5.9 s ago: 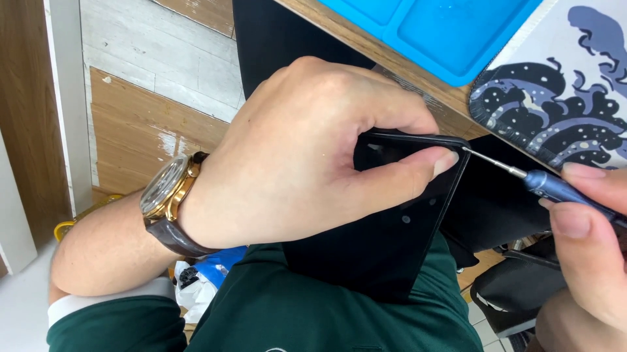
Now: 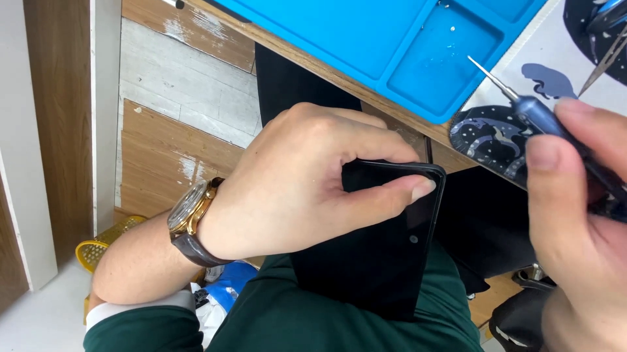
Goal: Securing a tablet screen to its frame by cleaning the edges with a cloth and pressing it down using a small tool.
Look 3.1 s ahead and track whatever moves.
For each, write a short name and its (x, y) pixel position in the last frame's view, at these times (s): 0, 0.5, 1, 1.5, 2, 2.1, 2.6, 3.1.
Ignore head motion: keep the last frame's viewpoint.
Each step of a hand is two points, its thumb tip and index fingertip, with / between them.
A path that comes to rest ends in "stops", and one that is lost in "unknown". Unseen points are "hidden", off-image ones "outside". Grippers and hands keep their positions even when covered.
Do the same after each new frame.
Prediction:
black tablet: (367, 244) (353, 246) (352, 248) (354, 241) (356, 240) (356, 241) (361, 241) (362, 243)
blue precision screwdriver: (549, 125) (528, 123) (519, 126) (548, 216) (516, 227) (514, 228) (510, 235) (509, 238)
left hand: (426, 182)/(423, 182) (414, 183)/(407, 185) (414, 188)/(407, 188) (413, 178)/(399, 186) (415, 179)/(402, 188) (412, 180)/(400, 187) (416, 179)/(396, 191) (419, 179)/(397, 191)
right hand: (545, 147)/(572, 110) (518, 138)/(543, 99) (508, 137)/(533, 105) (555, 224)/(562, 194) (520, 229)/(528, 213) (520, 229)/(529, 215) (515, 247)/(528, 220) (512, 250)/(527, 222)

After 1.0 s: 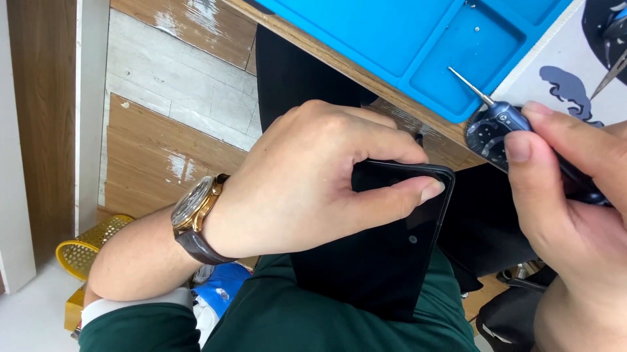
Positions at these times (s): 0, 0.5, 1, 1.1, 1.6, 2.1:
blue precision screwdriver: (524, 127) (548, 215) (519, 225) (517, 226) (513, 233) (512, 235)
right hand: (513, 138)/(538, 107) (555, 222)/(560, 194) (523, 227)/(530, 212) (523, 227)/(531, 213) (518, 244)/(531, 218) (515, 247)/(530, 220)

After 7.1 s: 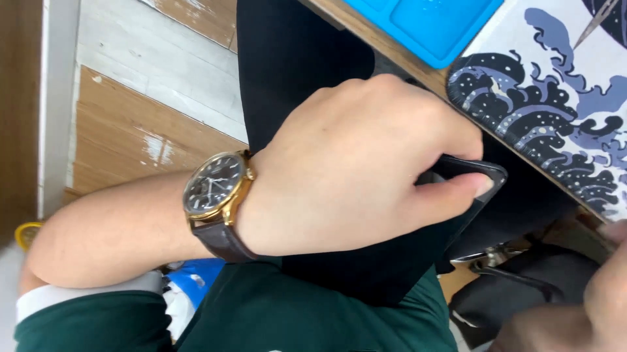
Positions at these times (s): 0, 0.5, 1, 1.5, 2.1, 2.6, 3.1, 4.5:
black tablet: (382, 246) (388, 270) (440, 330) outside outside outside outside outside
small white cloth: hidden hidden outside (587, 315) outside (593, 351) outside hidden
left hand: (484, 175)/(407, 188) (524, 207)/(468, 209) (569, 271)/(500, 289) (568, 310)/(519, 314) (591, 335)/(553, 328) (599, 351)/(567, 343) (596, 346)/(565, 338) (625, 339)/(585, 332)

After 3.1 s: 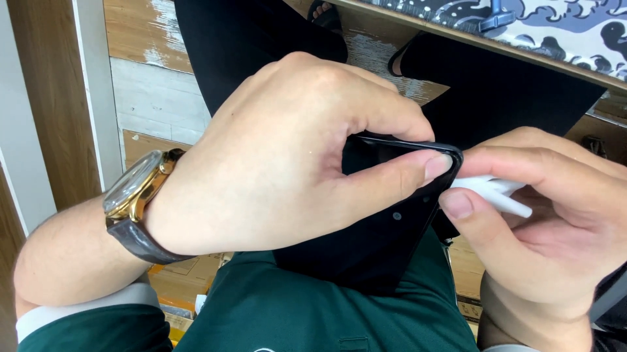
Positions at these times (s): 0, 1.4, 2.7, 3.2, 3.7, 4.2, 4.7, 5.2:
black tablet: (367, 227) (382, 214) (382, 212) (391, 210) (387, 211) (383, 212) (376, 213) (299, 202)
small white cloth: (490, 193) hidden hidden hidden hidden hidden hidden outside
left hand: (424, 152)/(411, 166) (454, 132)/(437, 154) (461, 125)/(444, 154) (461, 139)/(442, 165) (465, 133)/(446, 162) (456, 137)/(437, 167) (450, 139)/(433, 165) (360, 106)/(362, 130)
right hand: (440, 182)/(453, 159) (475, 151)/(469, 151) (471, 154)/(463, 153) (473, 152)/(464, 155) (476, 157)/(464, 156) (477, 155)/(464, 151) (464, 166)/(459, 150) (562, 46)/(539, 32)

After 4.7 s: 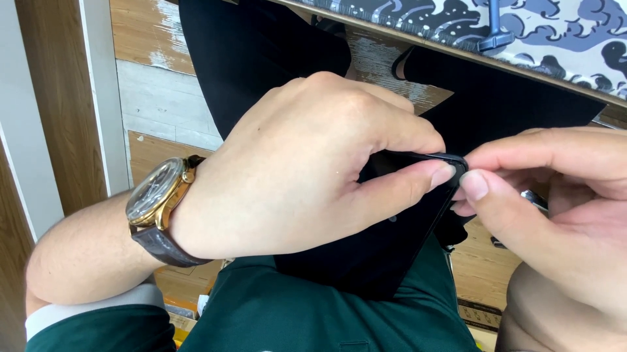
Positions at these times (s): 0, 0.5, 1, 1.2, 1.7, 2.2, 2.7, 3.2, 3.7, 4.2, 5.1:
black tablet: (370, 235) (294, 221) (195, 173) (181, 146) (174, 119) (171, 118) (172, 120) (173, 119) (170, 120) (168, 120) (206, 104)
blue precision screwdriver: (495, 22) (495, 22) outside outside outside outside outside outside outside outside (329, 51)
left hand: (445, 164)/(429, 187) (354, 129)/(358, 149) (213, 67)/(256, 83) (197, 39)/(239, 64) (194, 16)/(225, 53) (191, 17)/(219, 55) (193, 22)/(219, 56) (191, 21)/(222, 53) (187, 18)/(223, 52) (181, 15)/(222, 49) (235, 17)/(238, 60)
right hand: (463, 183)/(458, 166) (563, 65)/(540, 48) (564, 32)/(541, 1) outside outside outside outside outside outside outside (413, 102)/(430, 81)

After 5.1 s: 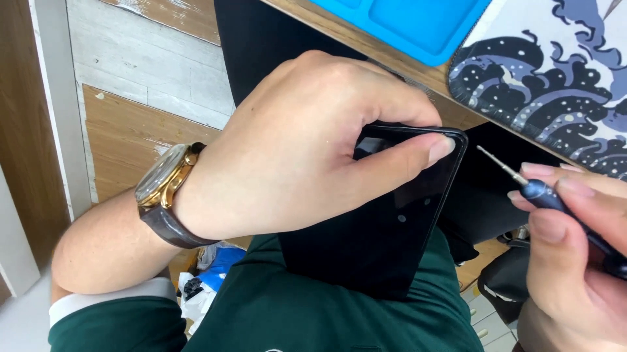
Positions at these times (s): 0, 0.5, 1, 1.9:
blue precision screwdriver: (551, 201) (535, 196) (533, 199) (530, 205)
left hand: (441, 135)/(405, 163) (452, 133)/(408, 164) stops
right hand: (549, 206)/(568, 186) (531, 203)/(547, 182) (528, 202)/(551, 189) (522, 207)/(547, 193)

